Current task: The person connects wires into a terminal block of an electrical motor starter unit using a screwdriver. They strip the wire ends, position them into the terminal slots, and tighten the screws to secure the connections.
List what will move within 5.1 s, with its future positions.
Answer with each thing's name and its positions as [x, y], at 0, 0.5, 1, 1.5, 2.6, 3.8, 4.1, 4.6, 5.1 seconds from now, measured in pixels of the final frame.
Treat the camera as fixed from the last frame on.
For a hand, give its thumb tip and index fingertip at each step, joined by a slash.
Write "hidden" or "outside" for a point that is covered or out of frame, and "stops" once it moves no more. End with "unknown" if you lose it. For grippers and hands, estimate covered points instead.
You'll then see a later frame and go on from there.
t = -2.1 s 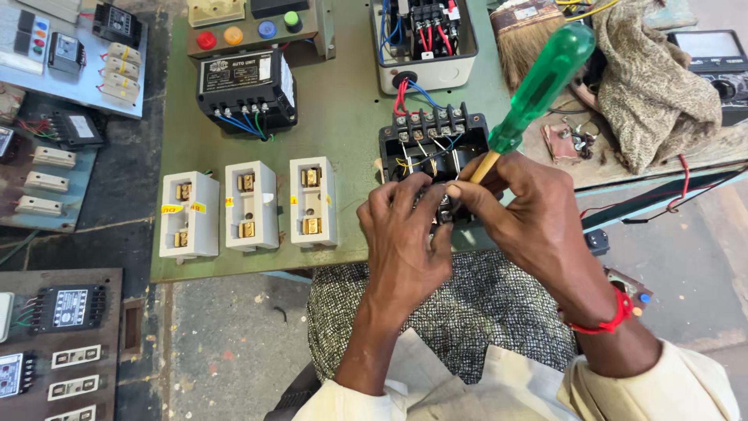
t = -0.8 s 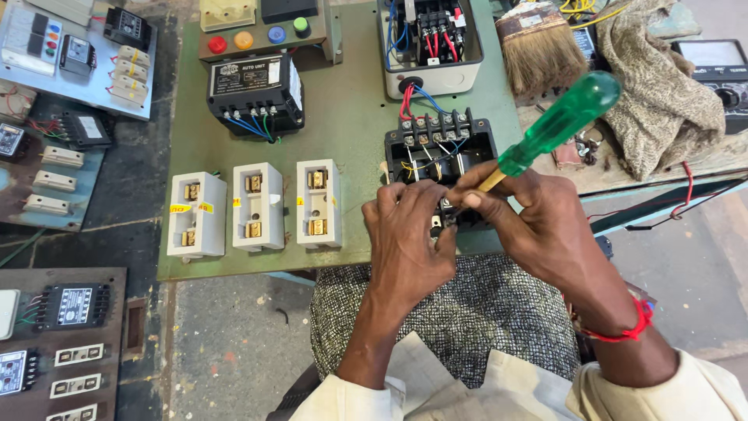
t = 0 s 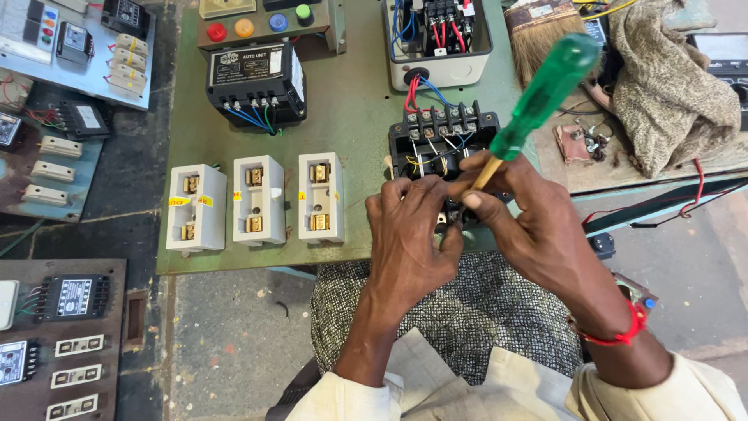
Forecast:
green-handled screwdriver: [517, 133] [518, 133] [530, 141] [524, 140] [523, 138] [556, 132] [567, 219] [526, 277] [596, 150]
right hand: [465, 196]/[471, 169] [471, 192]/[475, 166] [473, 195]/[476, 176] [460, 195]/[476, 182] [470, 194]/[473, 176] [485, 172]/[477, 169] [482, 209]/[486, 200] [473, 223]/[475, 228] [507, 181]/[510, 174]

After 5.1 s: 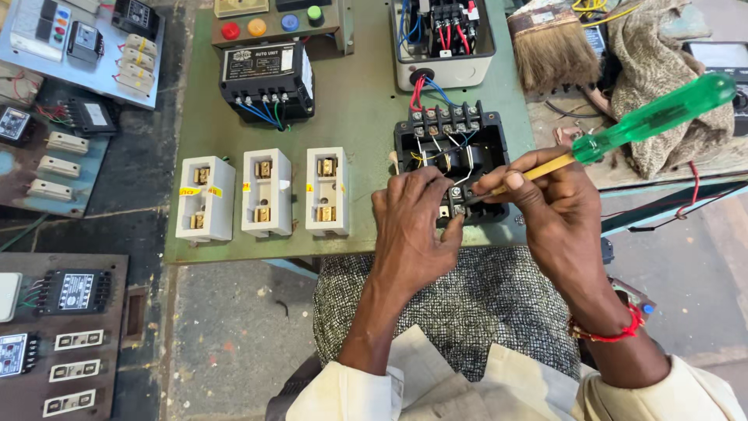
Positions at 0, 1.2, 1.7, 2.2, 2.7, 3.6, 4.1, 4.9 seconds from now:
green-handled screwdriver: [596, 145] [466, 138] [464, 142] [463, 142] [459, 143] [460, 145] [520, 96] [541, 107]
right hand: [510, 174]/[513, 168] [463, 177]/[482, 151] [461, 176]/[482, 156] [462, 178]/[488, 163] [460, 180]/[484, 161] [465, 168]/[486, 158] [525, 119]/[511, 98] [509, 132]/[538, 107]

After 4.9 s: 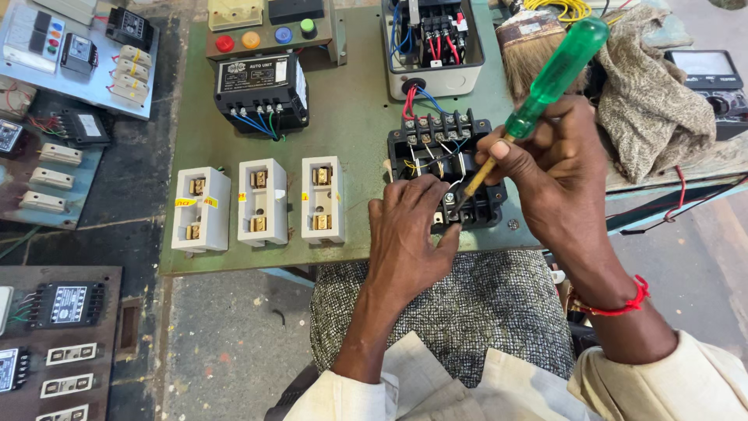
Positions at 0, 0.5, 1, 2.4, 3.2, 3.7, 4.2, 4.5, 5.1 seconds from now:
green-handled screwdriver: [527, 117] [531, 120] [520, 131] [491, 141] [508, 148] [497, 151] [486, 154] [483, 150] [478, 189]
left hand: [455, 233]/[444, 184] [453, 232]/[444, 184] [453, 231]/[443, 184] [464, 203]/[460, 193] [463, 206]/[467, 196] [467, 205]/[471, 196] [472, 208]/[466, 198] [476, 208]/[468, 196] [459, 240]/[452, 191]
right hand: [497, 142]/[524, 117] [499, 142]/[537, 124] [483, 164]/[499, 123] [477, 173]/[500, 88] [466, 149]/[490, 86] [469, 153]/[471, 77] [478, 162]/[465, 99] [457, 154]/[461, 98] [517, 79]/[523, 156]

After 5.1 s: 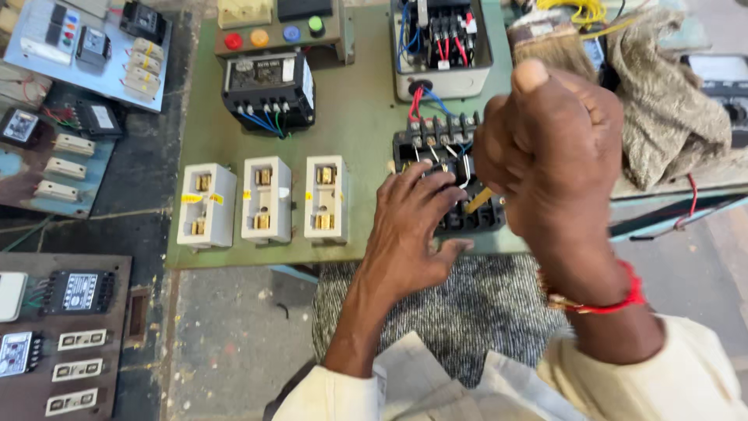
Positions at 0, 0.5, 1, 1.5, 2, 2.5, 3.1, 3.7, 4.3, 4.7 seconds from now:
green-handled screwdriver: [489, 191] [509, 180] [520, 170] [520, 177] [492, 188] [480, 183] [661, 139] [640, 161] [649, 153] [695, 199]
left hand: [467, 241]/[461, 192] [462, 232]/[451, 193] [460, 230]/[448, 193] [458, 229]/[451, 191] [461, 229]/[451, 191] [459, 227]/[448, 192] [454, 230]/[446, 191] [513, 236]/[515, 197] [579, 210]/[587, 190] [573, 217]/[577, 175]
right hand: [532, 82]/[535, 159] [579, 49]/[583, 134] [620, 52]/[579, 129] [623, 62]/[581, 137] [586, 83]/[565, 169] [555, 75]/[566, 162] [700, 47]/[683, 114] [614, 158]/[616, 148] [616, 148]/[618, 144] [592, 156]/[594, 144]

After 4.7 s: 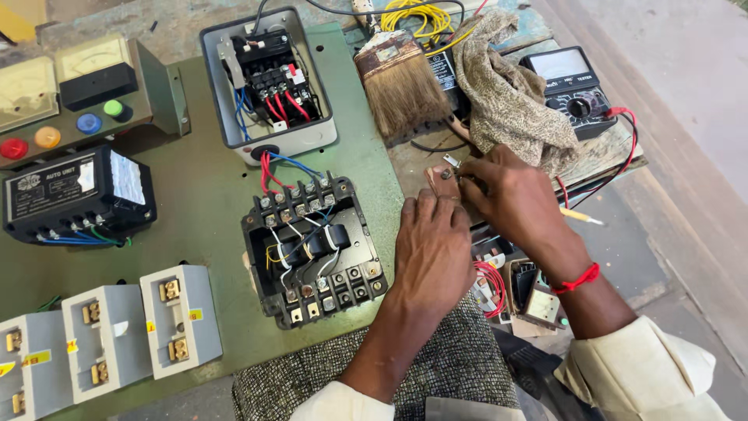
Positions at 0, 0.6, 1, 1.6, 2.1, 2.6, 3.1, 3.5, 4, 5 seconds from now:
green-handled screwdriver: [566, 212] [556, 192] [517, 230] [501, 252] [479, 296] [480, 304] [473, 307] [455, 310] [403, 335] [375, 339]
small metal screw with washer: hidden hidden [468, 188] [453, 198] [442, 244] [433, 269] [423, 280] [392, 293] [343, 328] [334, 325]
left hand: [464, 252]/[456, 208] [459, 231]/[458, 200] [463, 198]/[467, 185] [446, 205]/[456, 197] [437, 254]/[441, 248] [427, 282]/[427, 269] [420, 288]/[421, 270] [388, 299]/[390, 283] [332, 336]/[333, 326] [334, 333]/[336, 315]
right hand: [466, 184]/[465, 170] [461, 171]/[467, 166] [473, 186]/[467, 196] [472, 200]/[462, 190] [452, 247]/[443, 236] [444, 267]/[433, 259] [433, 277]/[425, 263] [400, 288]/[394, 288] [359, 340]/[348, 316] [347, 343]/[332, 317]

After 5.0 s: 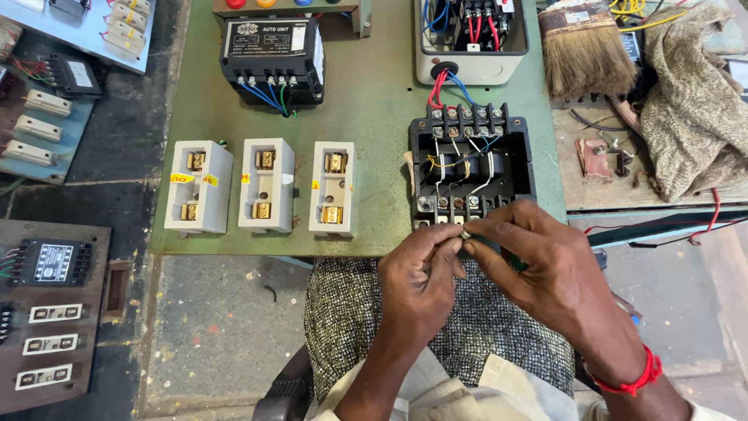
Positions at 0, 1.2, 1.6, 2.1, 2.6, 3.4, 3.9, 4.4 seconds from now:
green-handled screwdriver: [510, 255] [611, 221] [613, 219] [516, 231] [517, 231] [602, 235] [598, 226] [603, 162]
small metal screw with washer: [465, 235] hidden hidden [466, 218] stops
left hand: [456, 245]/[464, 229] [457, 235]/[460, 207] [462, 235]/[466, 213] [459, 234]/[462, 213] [462, 234]/[463, 208] [459, 236]/[466, 205] [463, 232]/[465, 211] [460, 233]/[462, 213]
right hand: [478, 252]/[473, 224] [474, 237]/[480, 218] [488, 236]/[479, 217] [478, 225]/[476, 207] [479, 224]/[478, 206] [476, 225]/[477, 209] [569, 160]/[563, 163] outside/[711, 92]

